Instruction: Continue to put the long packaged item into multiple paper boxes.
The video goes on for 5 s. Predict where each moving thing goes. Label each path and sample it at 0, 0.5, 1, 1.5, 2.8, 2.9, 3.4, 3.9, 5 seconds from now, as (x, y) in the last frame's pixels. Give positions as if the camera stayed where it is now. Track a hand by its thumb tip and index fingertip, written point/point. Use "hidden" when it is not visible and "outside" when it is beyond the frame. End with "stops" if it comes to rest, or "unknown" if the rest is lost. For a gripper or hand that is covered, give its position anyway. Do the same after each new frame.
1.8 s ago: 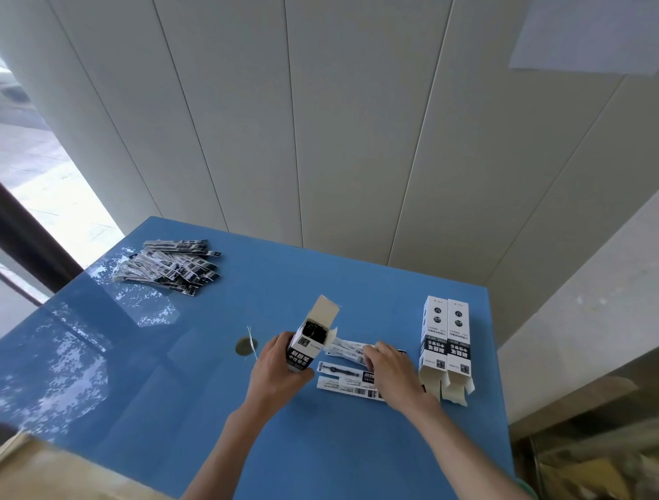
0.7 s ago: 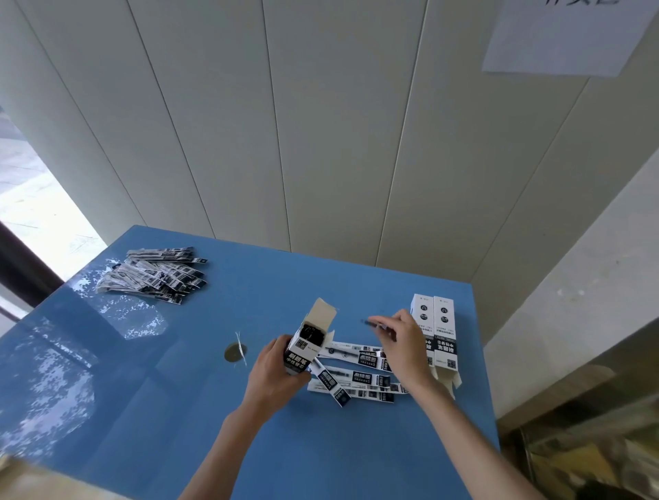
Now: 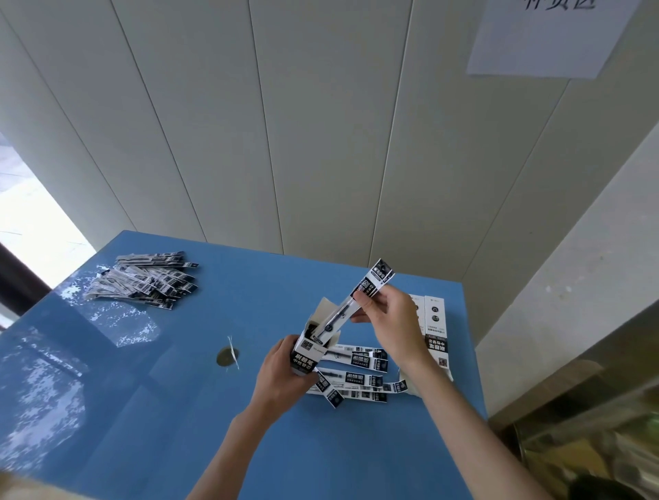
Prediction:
white and black paper box: (308, 347) (309, 347) (310, 343) (309, 349) (280, 353) (281, 353) (286, 352) (292, 352) (300, 352)
long pen refill packet: (353, 301) (348, 304) (338, 319) (324, 333) hidden hidden hidden hidden hidden
pair of long pen refill packets: (327, 386) (327, 386) (327, 386) (327, 386) (319, 375) (320, 376) (348, 374) (355, 350) (363, 343)
left hand: (313, 375)/(309, 351) (314, 374)/(310, 353) (314, 370)/(311, 348) (312, 371)/(309, 348) (281, 383)/(278, 360) (281, 383)/(279, 359) (286, 381)/(285, 356) (293, 382)/(292, 357) (299, 383)/(298, 359)
right hand: (358, 292)/(357, 299) (350, 296)/(352, 304) (326, 325)/(336, 322) (318, 340)/(319, 338) (326, 382)/(337, 370) (334, 381)/(337, 374) (362, 368)/(345, 366) (367, 361)/(348, 351) (354, 345)/(370, 362)

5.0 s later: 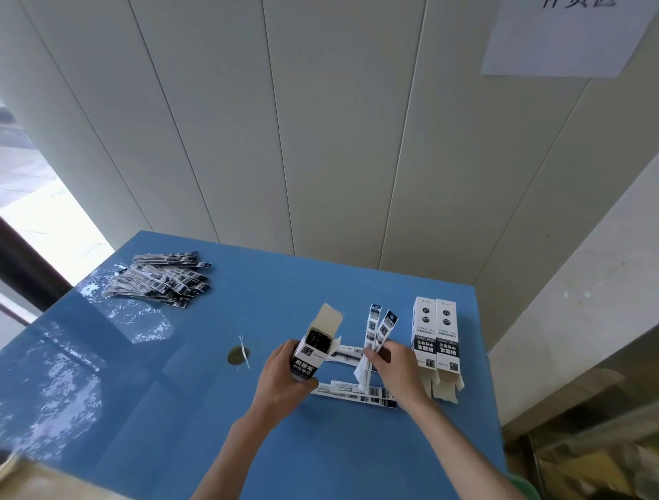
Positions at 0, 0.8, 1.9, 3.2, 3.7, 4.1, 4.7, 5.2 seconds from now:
white and black paper box: (310, 353) (318, 367) (321, 361) (318, 357) (317, 358) (315, 358) (295, 359) (294, 361)
pair of long pen refill packets: (373, 345) (366, 313) (363, 310) (344, 324) (338, 338) (325, 340) hidden hidden
left hand: (309, 384)/(308, 360) (321, 400)/(324, 368) (330, 391)/(339, 345) (321, 385)/(318, 357) (319, 387)/(317, 358) (315, 387)/(314, 359) (293, 391)/(290, 366) (292, 394)/(289, 369)
right hand: (364, 347)/(380, 365) (359, 309)/(359, 318) (357, 304)/(357, 315) (326, 334)/(337, 325) (344, 327)/(344, 323) (334, 347)/(328, 345) (353, 402)/(362, 383) (357, 387)/(354, 379)

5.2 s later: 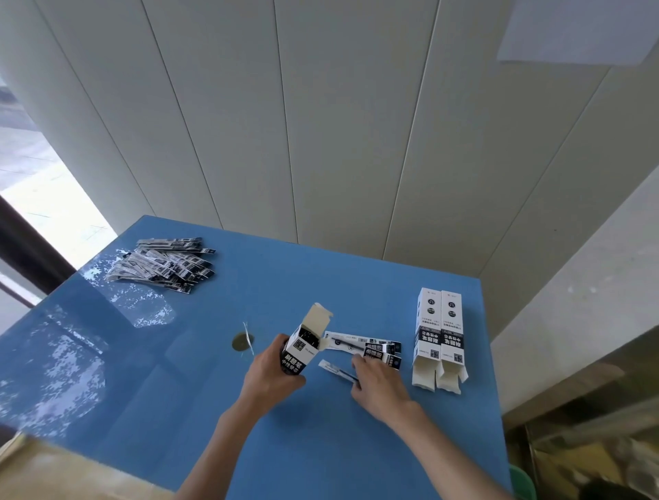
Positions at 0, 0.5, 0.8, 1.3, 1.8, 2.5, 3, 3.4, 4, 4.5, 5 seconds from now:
white and black paper box: (300, 348) (302, 348) (303, 349) (306, 343) (314, 344) (325, 348) (328, 347) (329, 345) (331, 344) (335, 346) (338, 351)
pair of long pen refill packets: (348, 376) (347, 381) (351, 382) (366, 363) (372, 338) (389, 296) (379, 296) (363, 300) (350, 325) (350, 330) hidden
left hand: (297, 381)/(294, 356) (299, 382)/(297, 356) (301, 381)/(299, 355) (304, 375)/(301, 350) (312, 375)/(309, 352) (326, 378)/(323, 355) (331, 375)/(332, 350) (334, 371)/(333, 345) (327, 372)/(328, 344) (329, 370)/(332, 344) (336, 375)/(335, 349)
right hand: (361, 375)/(358, 368) (359, 379)/(358, 362) (362, 384)/(358, 372) (365, 351)/(357, 349) (372, 341)/(375, 336) (376, 294)/(377, 307) (364, 297)/(367, 306) (342, 317)/(345, 316) (352, 326)/(355, 322) (351, 335)/(348, 334) (347, 342)/(343, 338)

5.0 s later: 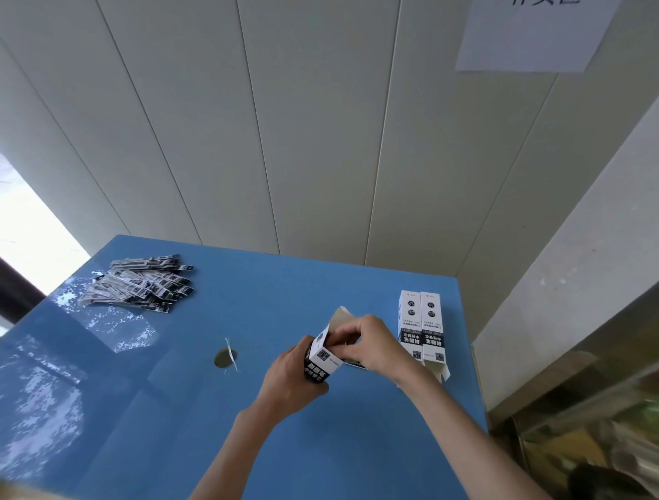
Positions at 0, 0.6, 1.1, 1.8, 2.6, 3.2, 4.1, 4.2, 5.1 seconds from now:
white and black paper box: (321, 360) (320, 295) (332, 272) (330, 280) stops
white and black paper box: (410, 332) (410, 332) (410, 332) (410, 332) (410, 332) (424, 324) (364, 328) (334, 327) (261, 346)
small bunch of long pen refill packets: (356, 359) (356, 359) (356, 359) (356, 359) (356, 359) (356, 359) (356, 359) (356, 359) (337, 358)
left hand: (320, 385)/(318, 358) (337, 305)/(318, 287) (345, 284)/(328, 268) (328, 314)/(315, 305) (396, 337)/(417, 321) (372, 341)/(409, 335) (354, 354)/(339, 321) (333, 353)/(313, 330) (279, 372)/(262, 349)
right hand: (328, 350)/(324, 346) (379, 300)/(378, 295) (401, 296)/(406, 284) (414, 309)/(416, 298) (449, 334)/(452, 320) (445, 339)/(448, 327) (421, 303)/(409, 314) (402, 316)/(397, 321) (356, 370)/(357, 366)

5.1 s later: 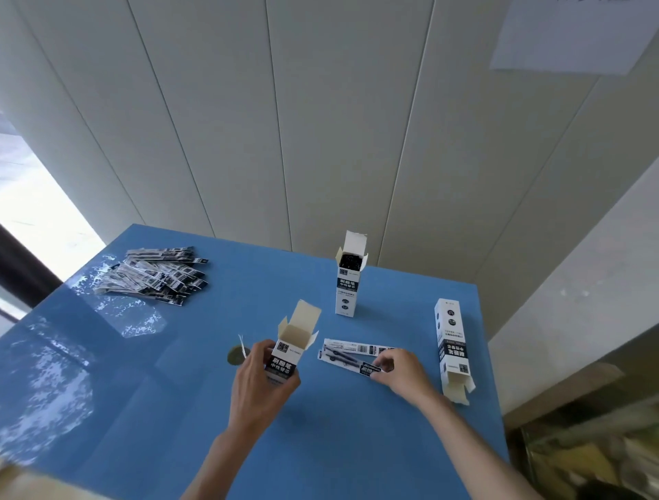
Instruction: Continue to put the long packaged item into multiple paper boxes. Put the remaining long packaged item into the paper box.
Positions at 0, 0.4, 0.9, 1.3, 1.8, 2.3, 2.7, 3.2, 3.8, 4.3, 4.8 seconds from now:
white and black paper box: (286, 354) (306, 353) (324, 358) (322, 357) (306, 356) (301, 356) (309, 355) (327, 356) (375, 339) (375, 344) (376, 347)
small bunch of long pen refill packets: (353, 362) (380, 333) (380, 301) (351, 324) hidden hidden hidden hidden hidden hidden hidden
long pen refill packet: (358, 347) (358, 347) (358, 347) (358, 347) (360, 349) (358, 342) (391, 295) (358, 330) hidden hidden hidden
left hand: (296, 375)/(279, 351) (313, 377)/(300, 351) (330, 381)/(316, 352) (329, 379)/(314, 351) (311, 377)/(297, 353) (307, 377)/(292, 352) (314, 377)/(299, 353) (334, 378)/(318, 350) (399, 357)/(371, 325) (395, 369)/(363, 323) (307, 331)/(289, 298)
right hand: (372, 375)/(374, 371) (387, 325)/(385, 319) (394, 290)/(390, 287) (369, 307)/(368, 301) (372, 348)/(375, 335) (373, 353)/(378, 351) (403, 286)/(401, 291) (358, 311)/(359, 309) (409, 317)/(408, 321) (424, 315)/(422, 311) (369, 281)/(364, 266)

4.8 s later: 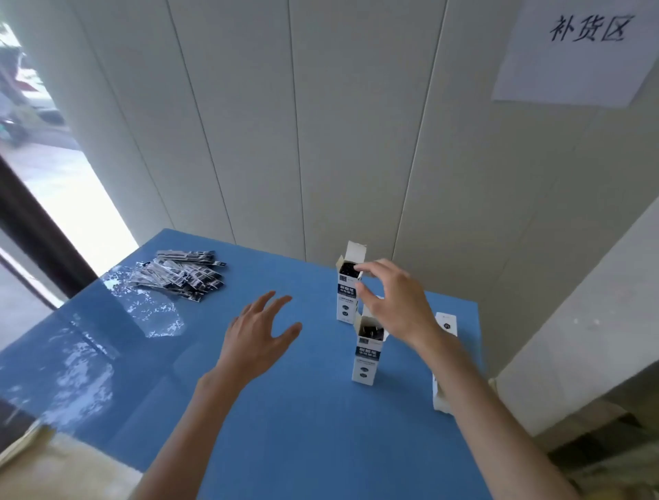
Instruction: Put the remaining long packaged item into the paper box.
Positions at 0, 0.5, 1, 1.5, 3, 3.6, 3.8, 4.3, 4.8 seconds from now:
handful of long pen refill packets: (166, 289) (166, 289) (166, 289) (166, 289) (155, 292) (148, 301) (143, 302) (138, 312) (125, 304)
left hand: (301, 322)/(289, 295) (152, 337)/(145, 298) (77, 336)/(84, 304) (116, 301)/(126, 276) (156, 298)/(169, 284) (148, 308)/(161, 291) (145, 307)/(154, 296) (135, 315)/(142, 308) (123, 309)/(123, 305)
right hand: (357, 281)/(355, 268) (207, 309)/(215, 292) (136, 320)/(150, 305) (159, 289)/(170, 279) (187, 307)/(198, 301) (182, 317)/(193, 313) (180, 319)/(191, 315) (169, 319)/(180, 314) (158, 314)/(170, 310)

